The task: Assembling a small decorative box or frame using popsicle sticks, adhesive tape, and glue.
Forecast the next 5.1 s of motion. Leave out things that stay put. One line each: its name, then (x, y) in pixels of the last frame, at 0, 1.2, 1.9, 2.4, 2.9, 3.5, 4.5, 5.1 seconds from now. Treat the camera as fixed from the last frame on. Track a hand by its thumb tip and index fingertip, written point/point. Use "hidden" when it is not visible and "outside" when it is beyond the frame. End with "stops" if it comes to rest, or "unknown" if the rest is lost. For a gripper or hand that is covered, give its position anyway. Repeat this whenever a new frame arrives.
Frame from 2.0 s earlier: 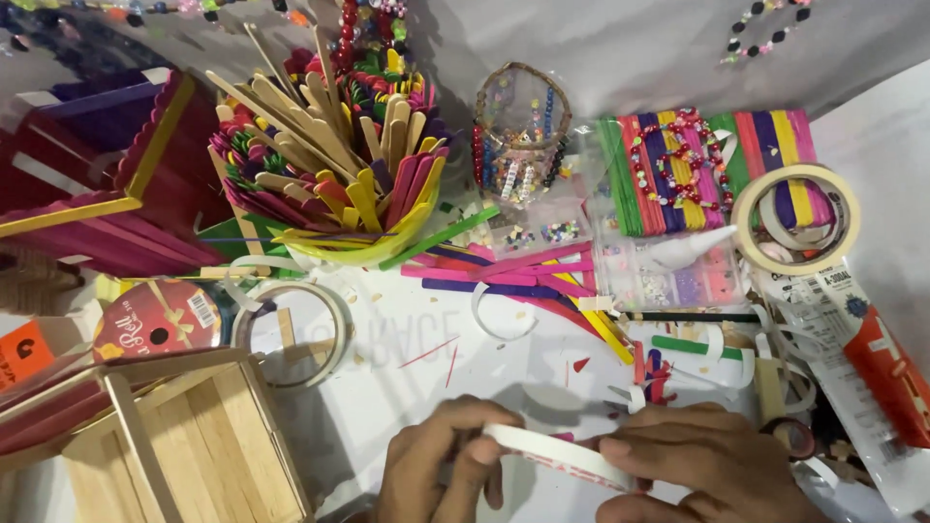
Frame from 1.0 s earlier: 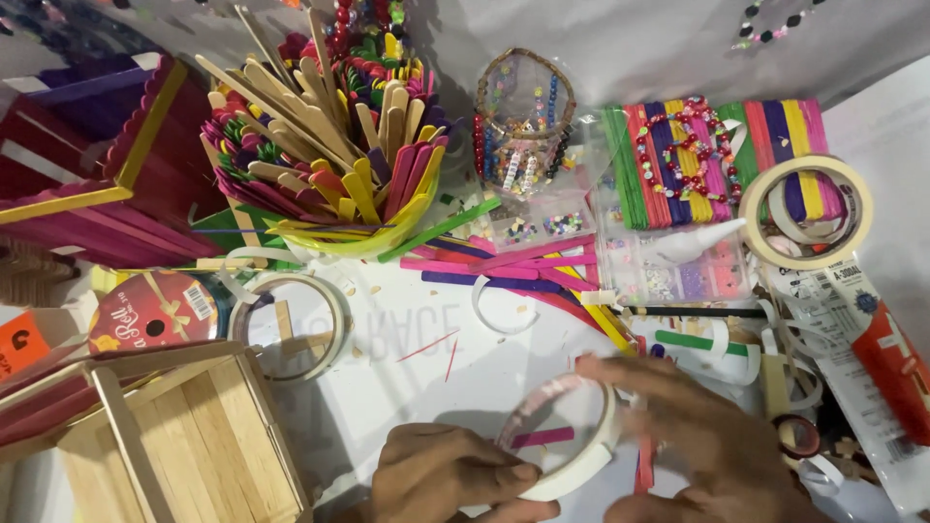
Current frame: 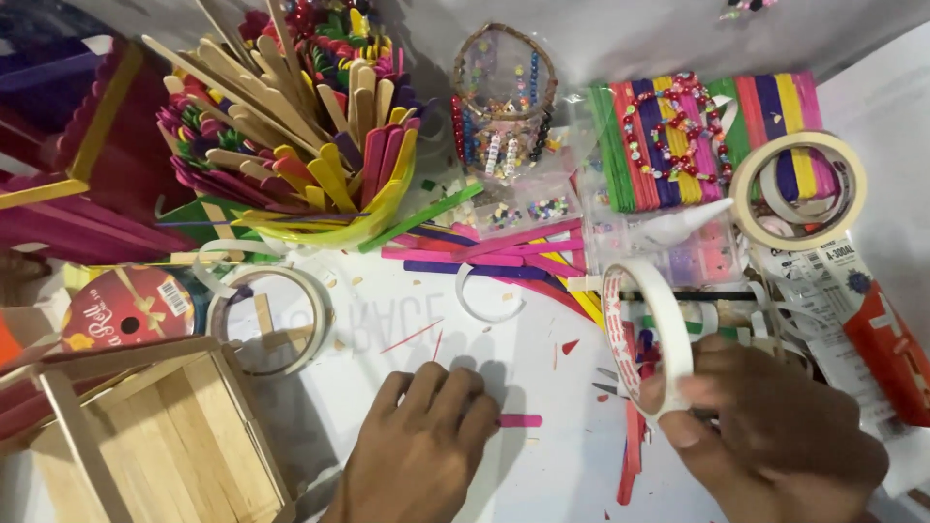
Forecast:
white tape roll with red-printed core: (645, 341) (681, 411) (605, 420) (659, 392) (664, 374) (654, 413) (655, 429) (666, 438)
pink popsicle stick: (501, 420) (491, 419) (514, 420) (471, 355) stops
purple popsicle stick: (472, 269) (472, 269) (472, 269) (473, 264) (515, 303) (589, 371) (598, 400) (622, 383)
left hand: (476, 414)/(478, 411) (483, 417)/(520, 402) (505, 403)/(543, 374) (514, 317)/(531, 272) (507, 286)/(518, 282) (578, 412)/(565, 398) (560, 420)/(582, 403) (563, 431)/(584, 412)
right hand: (663, 412)/(655, 392) (627, 437)/(605, 423) (591, 448)/(594, 457) (697, 391)/(691, 381) (676, 379)/(667, 349) (614, 412)/(599, 407) (599, 422)/(601, 412) (598, 429)/(602, 419)

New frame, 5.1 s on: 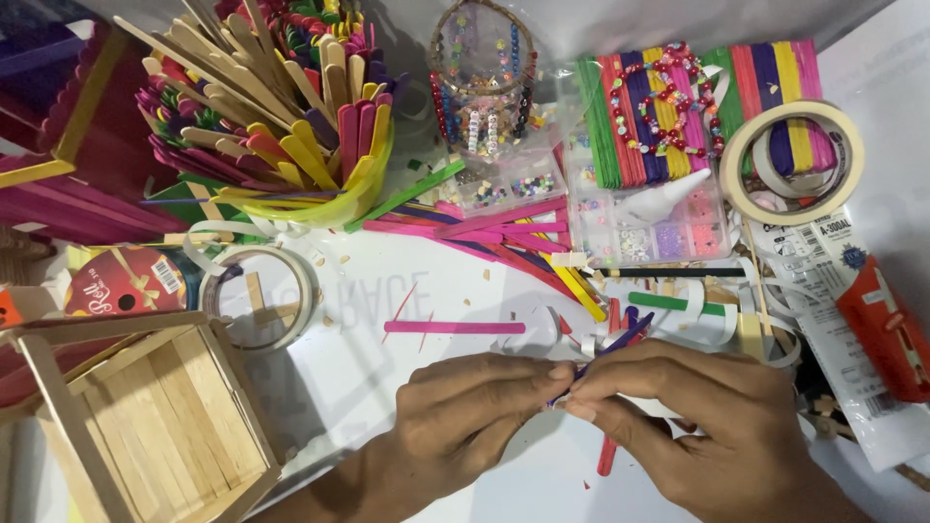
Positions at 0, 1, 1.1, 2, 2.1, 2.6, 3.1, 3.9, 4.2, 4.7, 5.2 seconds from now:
white tape roll with red-printed core: (639, 407) (649, 403) (650, 406) (649, 342) (656, 329) (655, 336) (664, 332) (675, 297) (680, 303) (688, 301) (698, 302)
purple popsicle stick: (603, 356) (630, 340) (635, 338) (635, 322) (633, 323) (613, 327) (554, 366) (531, 361) stops
left hand: (541, 401)/(560, 382) (568, 424)/(576, 376) (567, 420)/(577, 373) (543, 398)/(544, 379) (536, 388)/(539, 374) (520, 396)/(521, 378) (460, 416)/(474, 395) (443, 407)/(447, 403) (435, 413)/(442, 401) (438, 410)/(443, 398) (441, 399)/(445, 396)
right hand: (574, 399)/(577, 389) (586, 389)/(592, 382) (589, 388)/(596, 380) (609, 379)/(597, 361) (608, 373)/(614, 344) (662, 345)/(651, 330) (631, 378)/(615, 367) (624, 347)/(631, 336) (636, 359)/(638, 347) (637, 361)/(640, 349) (642, 370)/(650, 364)

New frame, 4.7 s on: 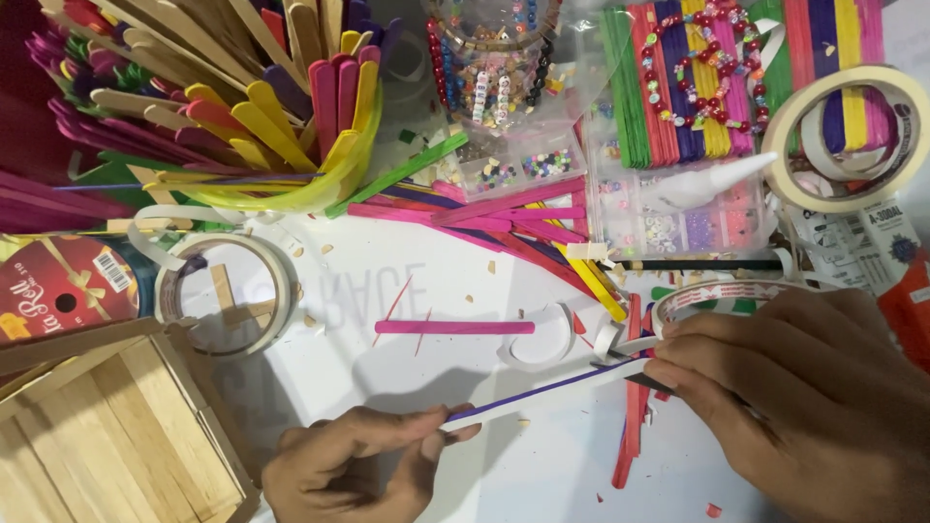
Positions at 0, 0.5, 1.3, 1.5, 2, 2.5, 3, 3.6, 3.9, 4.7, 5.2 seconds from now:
white tape roll with red-printed core: (727, 307) (738, 306) (724, 305) (714, 319) (696, 342) (657, 391) (666, 410) (626, 405) (623, 405) (616, 407) (667, 336)
purple popsicle stick: (546, 386) (544, 378) (544, 390) (546, 394) (553, 414) (587, 468) (608, 487) (574, 469) (569, 462) (533, 424) (510, 401)
left hand: (433, 425)/(439, 413) (436, 414)/(441, 412) (436, 421)/(435, 423) (436, 419)/(436, 426) (443, 437)/(454, 423) (593, 487)/(581, 465) outside/(584, 469) (560, 497)/(529, 495) (550, 485)/(552, 473) (570, 491)/(560, 491) (501, 413)/(524, 422)
right hand: (662, 372)/(667, 360) (667, 382)/(676, 376) (655, 359)/(661, 347) (667, 385)/(647, 320) (648, 412)/(644, 389) (596, 470)/(607, 470) (625, 493)/(627, 467) (587, 487)/(570, 460) (591, 468)/(576, 441) (579, 488)/(579, 474) (651, 418)/(621, 419)

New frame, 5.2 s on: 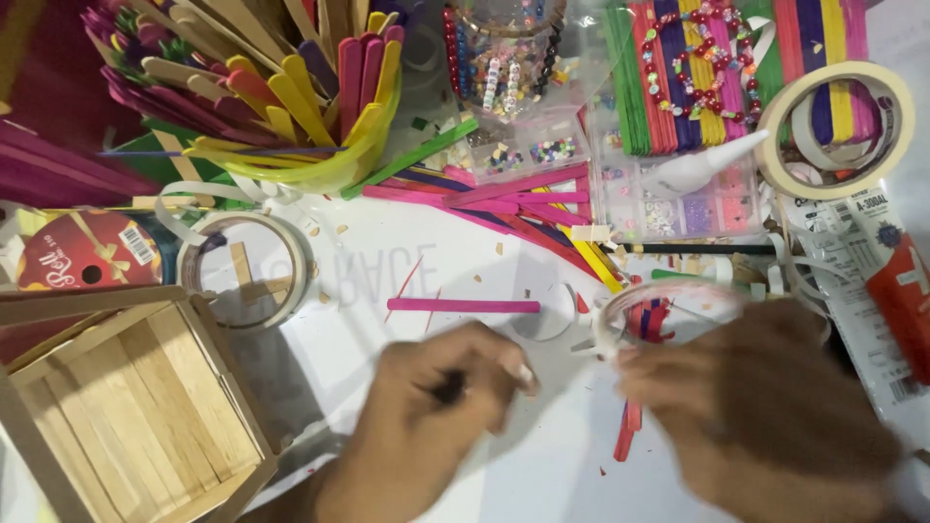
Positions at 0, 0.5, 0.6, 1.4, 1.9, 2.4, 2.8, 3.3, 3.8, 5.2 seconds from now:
white tape roll with red-printed core: (668, 320) (601, 350) (601, 364) (614, 388) (572, 374) (574, 366) stops
purple popsicle stick: (520, 375) (501, 338) (498, 338) (454, 326) (502, 382) (550, 408) (555, 424) (574, 451) (560, 436) (546, 463)
left hand: (511, 386)/(533, 395) (482, 335)/(533, 344) (480, 332)/(529, 342) (457, 334)/(489, 348) (422, 355)/(445, 350) (555, 419)/(552, 404) (562, 439)/(559, 428) (568, 468)/(539, 463) (536, 459)/(555, 433) (572, 477)/(574, 468)
right hand: (653, 397)/(625, 397) (628, 352)/(614, 322) (624, 380)/(594, 355) (571, 419)/(563, 404) (528, 474)/(527, 357) (568, 411)/(577, 416) (646, 426)/(586, 400) (584, 457)/(598, 444) (588, 443)/(594, 423) (602, 433)/(611, 416)

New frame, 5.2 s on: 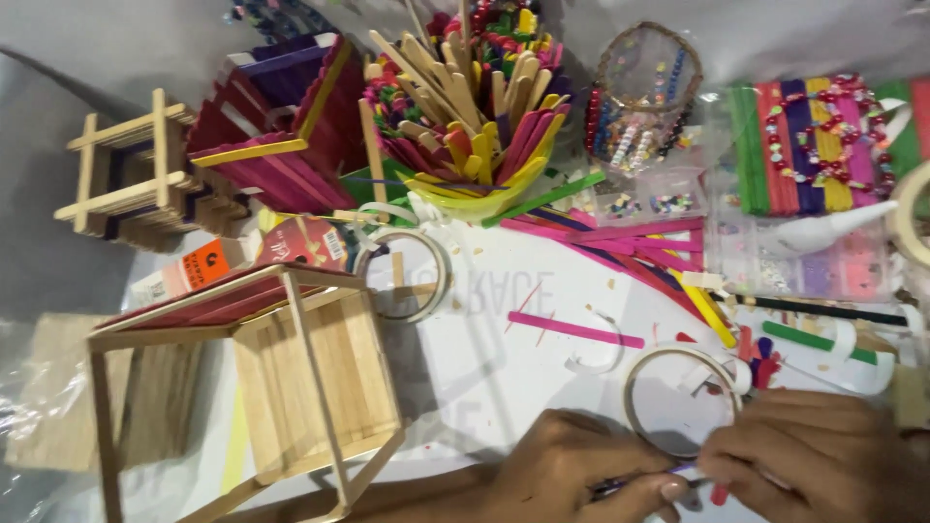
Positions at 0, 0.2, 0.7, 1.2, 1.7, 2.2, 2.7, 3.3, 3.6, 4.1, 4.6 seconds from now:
white tape roll with red-printed core: (682, 401) (682, 401) (682, 401) (682, 401) (682, 401) (682, 401) (682, 401) (682, 401) (682, 401) (651, 393) (655, 390)
purple popsicle stick: (647, 478) (641, 475) (613, 409) (618, 415) (601, 393) (592, 382) (582, 385) (585, 383) (628, 419) (614, 442) (610, 481)
cream-handled craft knife: (910, 382) (910, 382) (910, 382) (910, 382) (910, 382) (914, 416) outside (790, 362) (752, 401) (728, 446) outside
left hand: (680, 482)/(678, 481) (682, 482)/(678, 489) (628, 417)/(637, 434) (620, 413)/(621, 436) (594, 394)/(624, 405) (598, 384)/(622, 386) (588, 378)/(584, 347) (595, 372)/(601, 343) (631, 423)/(639, 410) (612, 448)/(623, 422) (627, 449)/(634, 434)
right hand: (703, 466)/(713, 453) (681, 469)/(702, 469) (870, 362)/(852, 387) (850, 346)/(827, 328) (914, 357)/(929, 331) (890, 406)/outside outside (741, 380)/(723, 346) (712, 439)/(712, 396) (712, 466)/(696, 438) (900, 374)/(901, 330)

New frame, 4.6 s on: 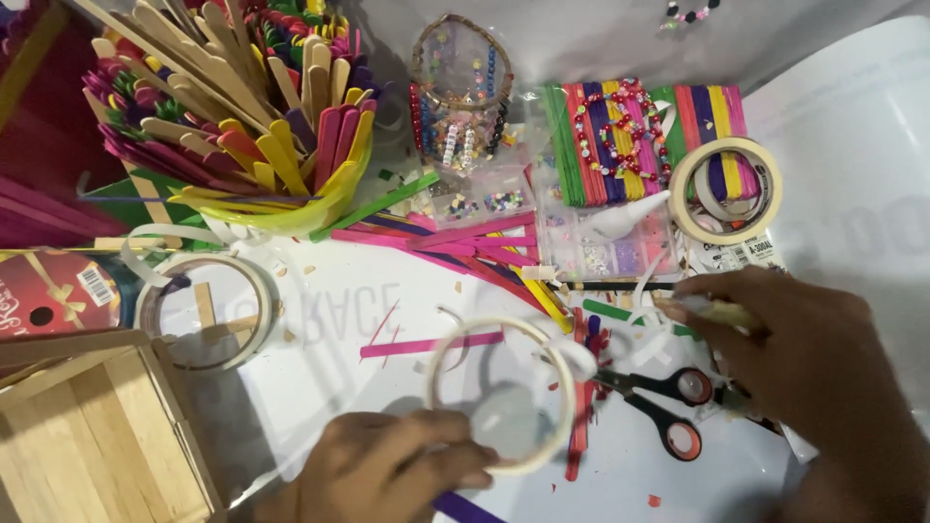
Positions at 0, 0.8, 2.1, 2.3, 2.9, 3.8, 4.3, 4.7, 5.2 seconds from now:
white tape roll with red-printed core: (500, 395) (472, 354) (469, 447) stops
purple popsicle stick: (462, 507) (468, 454) (472, 459) (471, 458) outside (479, 401) (488, 320) (500, 224) (484, 227)
cream-handled craft knife: (719, 311) (676, 316) (612, 379) (628, 377) (727, 377) (664, 340) (619, 378) (682, 371) (768, 300)
black and orange scissors: (628, 388) (655, 346) (638, 401) (638, 401) (638, 401) (638, 401) (598, 380) (651, 370) (766, 286)
bunch of red popsicle sticks: (581, 400) (581, 400) (563, 402) (576, 388) (652, 388) (458, 295) stops
purple popsicle stick: hidden (568, 398) (568, 398) (568, 398) (568, 398) (540, 419) (504, 377) (513, 262) (570, 315)
green popsicle stick: (639, 318) (649, 315) hidden hidden hidden hidden (685, 403) stops
left hand: (476, 467)/(483, 447) (465, 413)/(459, 414) (464, 458)/(441, 447) (468, 453)/(452, 438) outside (492, 392)/(507, 376) (427, 355)/(442, 352) (450, 264)/(461, 254) (489, 298)/(522, 287)
right hand: (688, 335)/(686, 297) (632, 340)/(647, 313) (588, 396)/(574, 378) (617, 381)/(581, 374) (640, 382)/(634, 349) (604, 352)/(582, 301) (592, 396)/(580, 357) (657, 392)/(650, 364) (724, 312)/(767, 293)

